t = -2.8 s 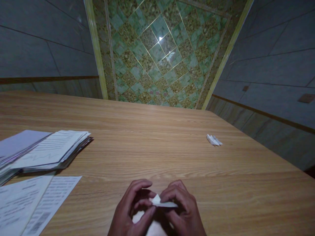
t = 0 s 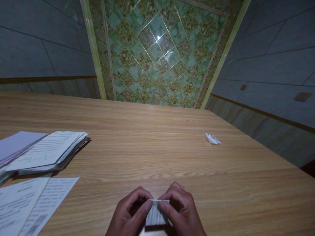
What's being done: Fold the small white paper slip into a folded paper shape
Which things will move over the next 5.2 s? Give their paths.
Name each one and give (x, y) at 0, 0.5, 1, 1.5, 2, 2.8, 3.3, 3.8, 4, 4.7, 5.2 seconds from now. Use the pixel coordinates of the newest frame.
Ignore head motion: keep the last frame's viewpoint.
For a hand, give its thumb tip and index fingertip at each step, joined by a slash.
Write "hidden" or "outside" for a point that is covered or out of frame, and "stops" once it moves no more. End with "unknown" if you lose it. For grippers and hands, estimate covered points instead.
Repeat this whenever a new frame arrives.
small white printed paper slip: (156, 213) (156, 211) (158, 226) (158, 222) (155, 212) (157, 221) (158, 214) (158, 223) (159, 218) (153, 207) (148, 209)
left hand: (152, 200)/(152, 210) (155, 201)/(155, 202) (159, 216)/(157, 228) (157, 209)/(154, 224) (154, 199)/(150, 216) (157, 202)/(155, 213) (155, 199)/(154, 208) (159, 207)/(158, 218) (156, 204)/(154, 214) (153, 192)/(151, 197) (151, 194)/(148, 190)
right hand: (158, 201)/(159, 210) (162, 196)/(161, 210) (154, 207)/(159, 216) (160, 205)/(163, 213) (160, 200)/(163, 209) (159, 199)/(161, 211) (159, 199)/(161, 209) (157, 202)/(161, 212) (162, 196)/(164, 208) (160, 195)/(165, 204) (155, 220)/(150, 205)

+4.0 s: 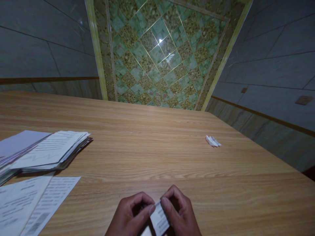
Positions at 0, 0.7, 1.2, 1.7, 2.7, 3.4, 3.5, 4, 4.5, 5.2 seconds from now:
small white printed paper slip: (159, 219) (153, 208) (148, 210) (146, 224) (148, 214) (152, 219) (151, 218) (153, 216) (151, 224) (150, 219)
left hand: (157, 205)/(153, 215) (153, 193)/(151, 198) (151, 194)/(148, 191) (146, 206)/(151, 211) (142, 228)/(146, 232) (141, 221)/(152, 226) (144, 226)/(154, 228) (149, 223)/outside (147, 229)/(145, 230) (145, 216)/(143, 222)
right hand: (162, 197)/(164, 209) (160, 196)/(165, 205) (155, 220)/(150, 205) outside/(150, 221) (157, 214)/(154, 224) (163, 206)/(155, 212) (163, 206)/(156, 213) (164, 199)/(158, 209) outside/(148, 226) (157, 216)/(158, 216)

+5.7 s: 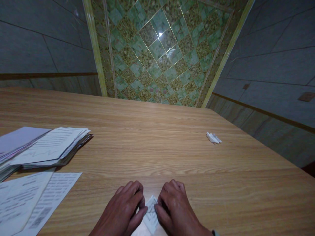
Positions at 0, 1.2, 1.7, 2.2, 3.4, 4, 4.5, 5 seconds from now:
small white printed paper slip: (151, 213) (151, 214) (152, 214) (151, 214) (157, 209) (155, 214) (156, 207) (156, 207)
left hand: (144, 206)/(143, 210) (151, 215)/(147, 219) unknown
right hand: (159, 204)/(159, 208) (150, 211)/(155, 216) (158, 210)/(159, 217) (158, 208)/(161, 217) (162, 207)/(161, 212) (159, 200)/(163, 211) (163, 214)/(162, 217) (165, 210)/(164, 212)

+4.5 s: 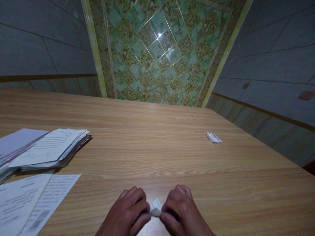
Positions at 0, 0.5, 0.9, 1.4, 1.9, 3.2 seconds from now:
left hand: (151, 214)/(147, 219) (147, 209)/(146, 212) (148, 209)/(151, 210) (158, 216)/(158, 216) (149, 205)/(152, 214) (155, 215)/(156, 223)
right hand: (163, 215)/(162, 218) (165, 211)/(164, 213) (163, 211)/(165, 210) (172, 207)/(166, 208) (160, 211)/(160, 212) (157, 217)/(160, 223)

